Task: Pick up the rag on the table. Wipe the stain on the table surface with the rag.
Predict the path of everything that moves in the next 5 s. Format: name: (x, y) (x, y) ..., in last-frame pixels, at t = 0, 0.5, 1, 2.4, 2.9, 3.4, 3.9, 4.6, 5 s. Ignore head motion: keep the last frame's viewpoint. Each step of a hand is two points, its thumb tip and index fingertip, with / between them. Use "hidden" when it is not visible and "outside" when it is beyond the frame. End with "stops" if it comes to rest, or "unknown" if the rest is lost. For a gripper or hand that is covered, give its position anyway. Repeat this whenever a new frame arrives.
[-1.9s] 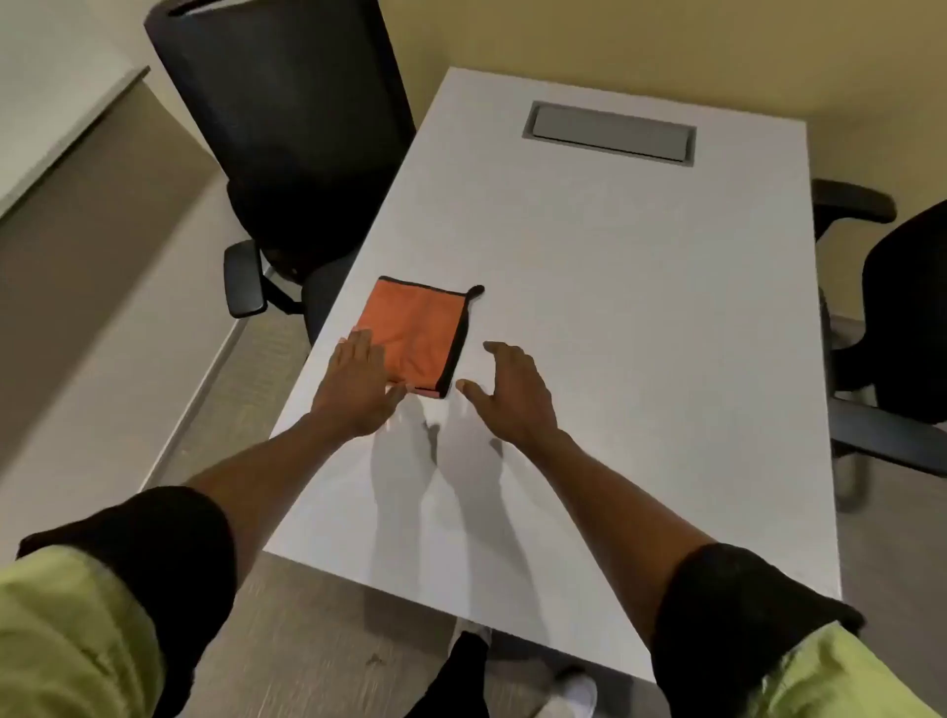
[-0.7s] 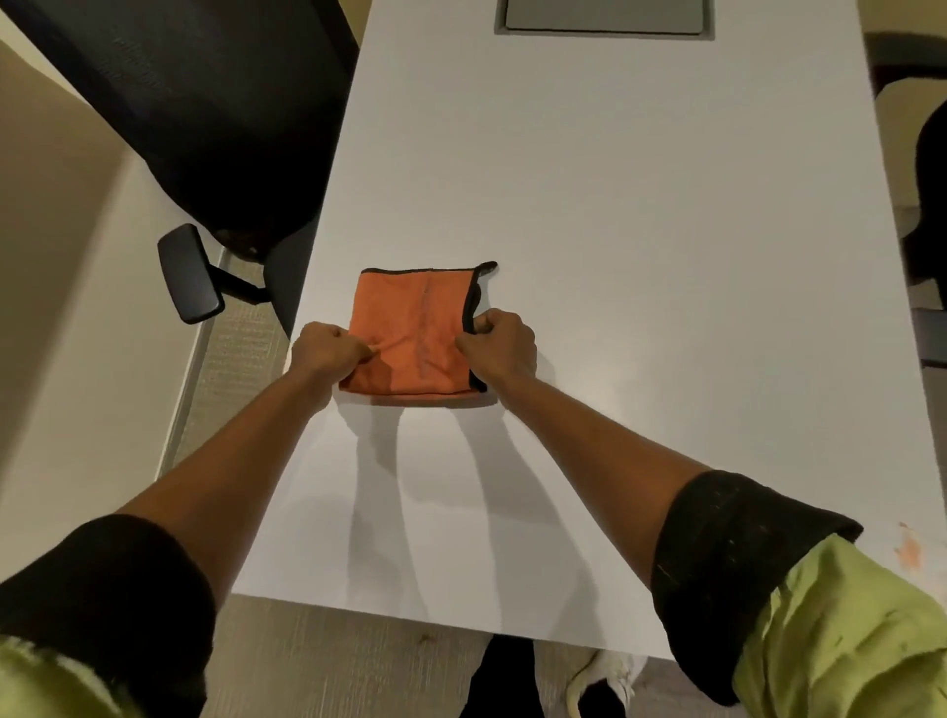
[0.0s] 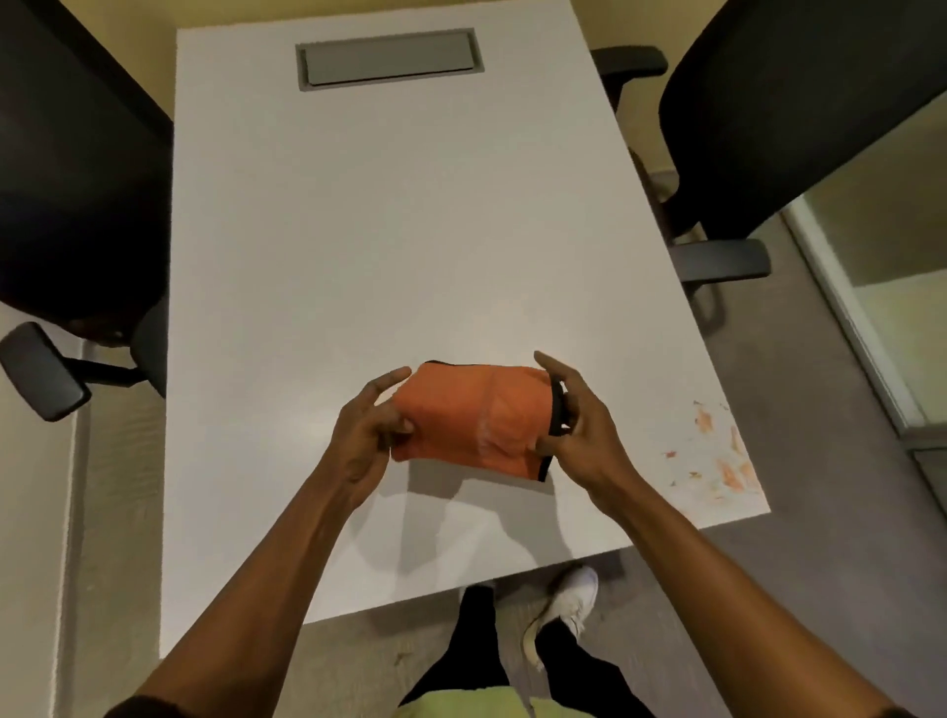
orange rag with black trim: (476, 419) (610, 480) (695, 574) (631, 464) (631, 443) (644, 456) (650, 458) (654, 446) (654, 469)
left hand: (401, 433)/(414, 384) (552, 467)/(555, 428) (632, 509)/(625, 496) (562, 455)/(556, 410) stops
right hand: (528, 445)/(538, 355) (648, 526)/(673, 492) (740, 611)/(772, 596) (599, 498)/(619, 455) (603, 457)/(624, 420) (615, 468)/(638, 429) (623, 474)/(644, 429) (624, 468)/(648, 425) (625, 494)/(648, 446)

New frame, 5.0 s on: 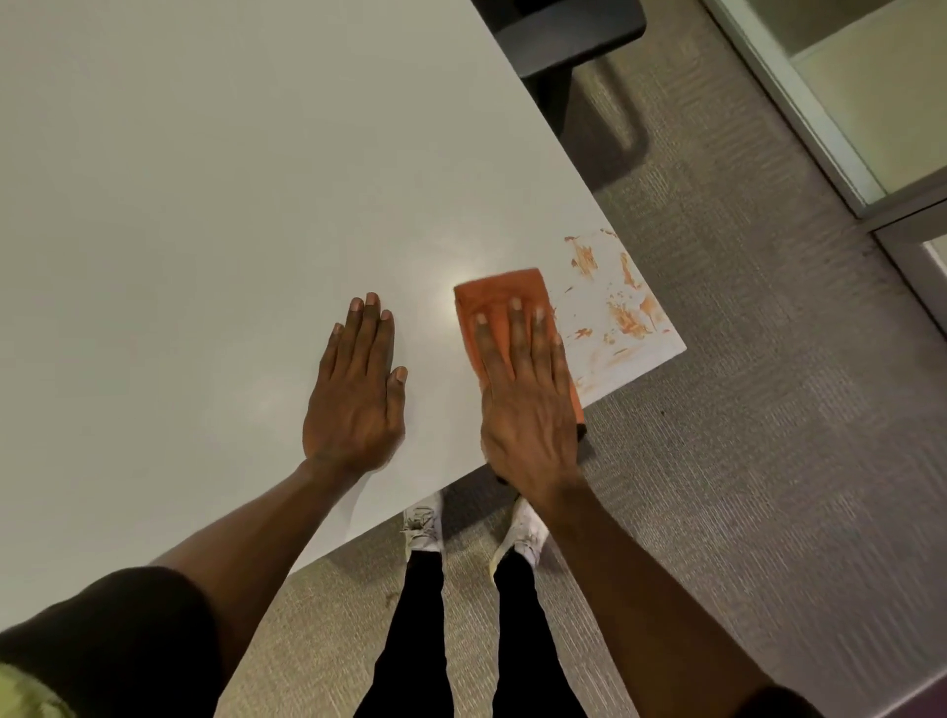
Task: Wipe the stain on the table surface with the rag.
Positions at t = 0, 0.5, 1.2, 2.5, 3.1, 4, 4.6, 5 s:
orange rag with black trim: (513, 343) (526, 338) (529, 273) (513, 215) (534, 279) (558, 374) (574, 380) (568, 317)
left hand: (396, 363)/(381, 305) (397, 362)/(383, 304) (413, 348)/(383, 301) (425, 334)/(385, 294) stops
right hand: (493, 386)/(497, 315) (507, 382)/(511, 316) (497, 308)/(514, 244) (486, 251)/(494, 183) (502, 314)/(521, 250) (565, 423)/(550, 350) (586, 425)/(572, 359) (571, 363)/(562, 293)

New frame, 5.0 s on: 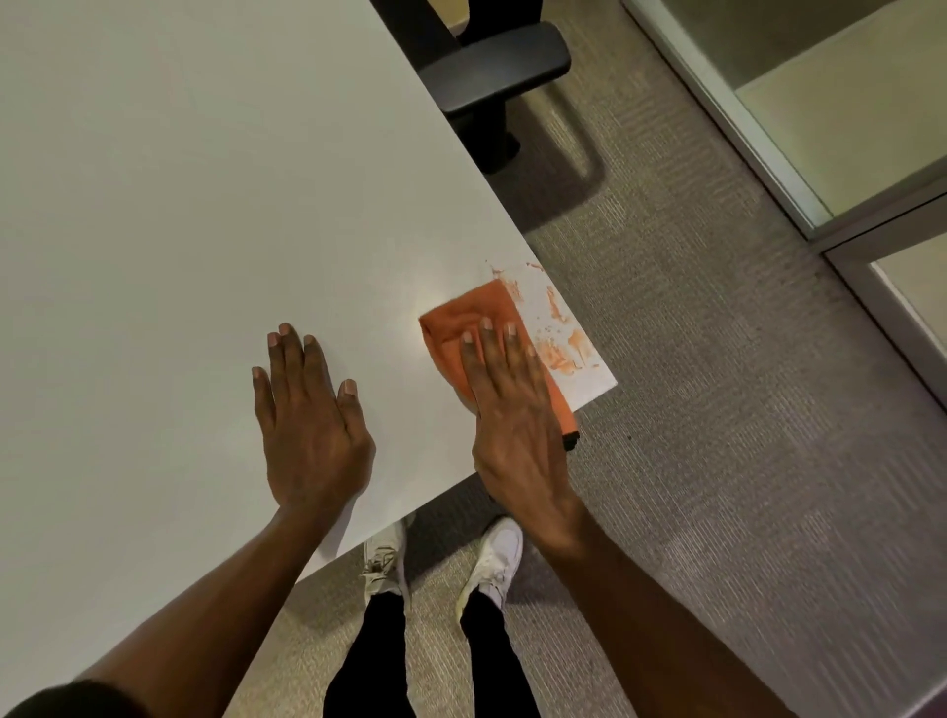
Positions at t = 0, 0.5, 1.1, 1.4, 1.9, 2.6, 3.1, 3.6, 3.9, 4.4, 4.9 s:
orange rag with black trim: (490, 355) (490, 299) (476, 276) (461, 348) (493, 262) (500, 310) (527, 296) (529, 317) (524, 406) (539, 385) (550, 343)
left hand: (341, 379)/(298, 335) (339, 380)/(298, 337) (352, 377)/(300, 335) (358, 374)/(298, 334) (385, 357)/(304, 337) stops
right hand: (496, 403)/(481, 331) (498, 339)/(482, 266) (480, 314)/(465, 244) (453, 395)/(449, 321) (480, 308)/(487, 232) (491, 357)/(498, 279) (507, 341)/(524, 262) (513, 361)/(525, 281) (539, 456)/(520, 388) (549, 445)/(537, 364) (553, 405)/(546, 324)

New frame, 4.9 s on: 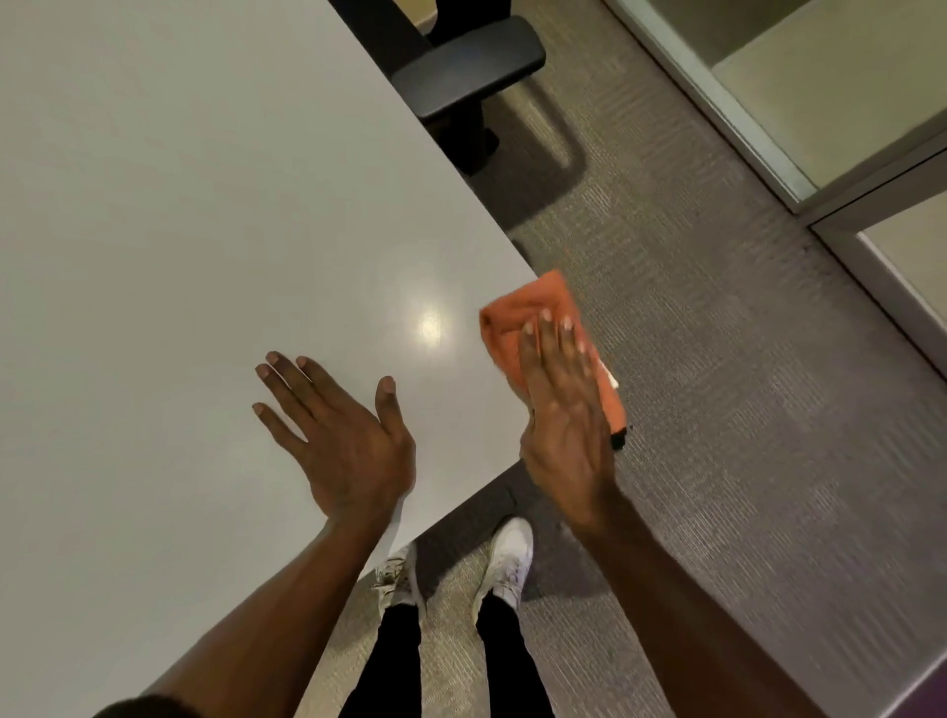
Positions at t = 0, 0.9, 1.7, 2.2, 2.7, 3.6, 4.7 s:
orange rag with black trim: (547, 351) (561, 370) (572, 393) (600, 361) (571, 389) (570, 361) (488, 271)
right hand: (555, 413)/(542, 332) (564, 423)/(559, 338) (578, 452)/(573, 379) (587, 427)/(610, 354) (567, 439)/(583, 362) (562, 415)/(570, 331) (496, 315)/(475, 244)

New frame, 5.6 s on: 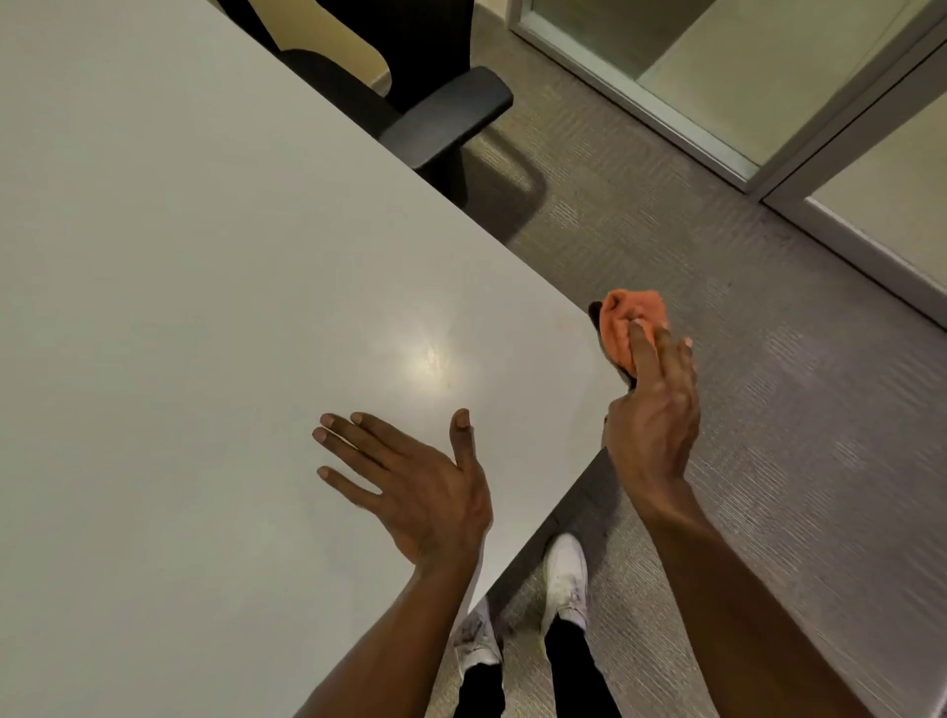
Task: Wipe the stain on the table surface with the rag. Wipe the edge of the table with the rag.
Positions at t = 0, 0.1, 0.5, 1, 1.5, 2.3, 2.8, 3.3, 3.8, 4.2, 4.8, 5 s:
orange rag with black trim: (633, 340) (631, 368) (587, 366) (556, 418) (563, 342) (567, 298) (645, 381) (581, 479) (591, 557) (635, 512) (611, 471) (651, 407)
left hand: (452, 412)/(351, 419) (455, 412)/(352, 420) (458, 411)/(352, 419) (457, 411)/(350, 419) (454, 412)/(350, 420) (444, 411)/(348, 421) (449, 411)/(348, 421) (449, 412)/(351, 423) (495, 439)/(408, 412) (591, 421)/(558, 397) (565, 415)/(549, 390) (573, 416)/(552, 392)
right hand: (642, 405)/(639, 329) (630, 445)/(630, 364) (583, 416)/(572, 342) (564, 463)/(535, 402) (546, 385)/(551, 313) (559, 338)/(553, 265) (623, 447)/(645, 376) (563, 528)/(571, 461) (609, 570)/(621, 511) (643, 504)/(655, 479) (596, 496)/(635, 453) (627, 442)/(681, 397)

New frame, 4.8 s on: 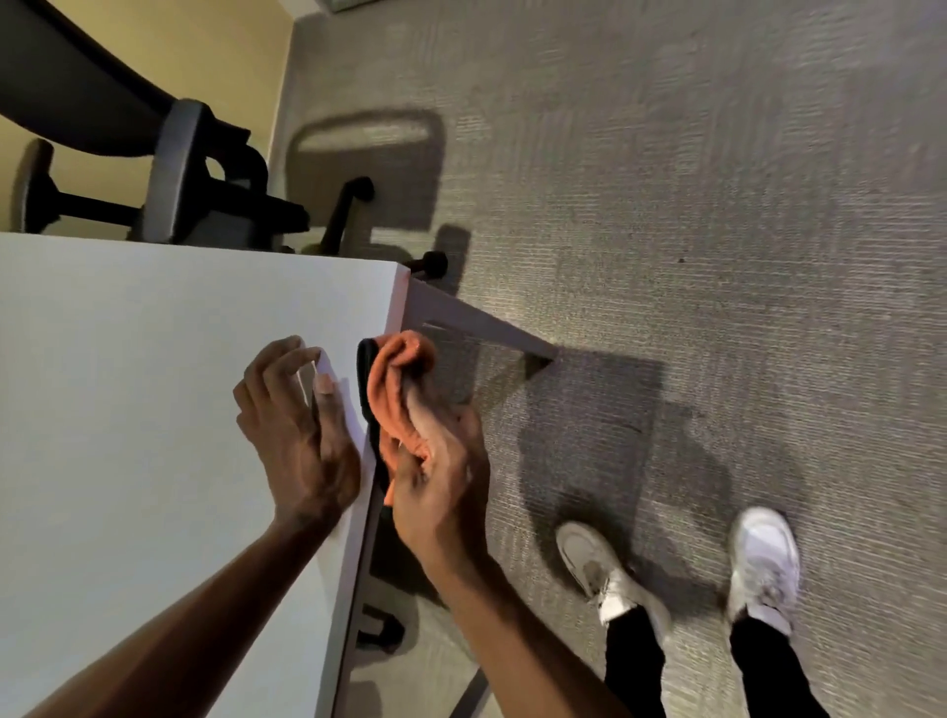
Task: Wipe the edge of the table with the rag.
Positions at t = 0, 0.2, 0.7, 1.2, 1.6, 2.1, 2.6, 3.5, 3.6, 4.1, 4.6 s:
orange rag with black trim: (400, 403) (408, 305) (406, 298) (399, 303) (464, 378) (496, 224) (390, 244) (414, 258) (401, 259) (357, 250) (340, 245)
left hand: (318, 377)/(311, 359) (323, 373)/(315, 358) (330, 378)/(316, 359) (331, 380)/(317, 362) (332, 377)/(318, 356) (335, 371)/(311, 359) (349, 346)/(295, 332) stops
right hand: (406, 436)/(413, 366) (424, 356)/(427, 271) (417, 347)/(420, 260) (418, 333)/(414, 255) (474, 390)/(465, 316) (500, 218)/(482, 195) (402, 239)/(360, 217) (429, 258)/(376, 237) (413, 255)/(363, 239) (400, 233)/(344, 226) (382, 243)/(314, 233)

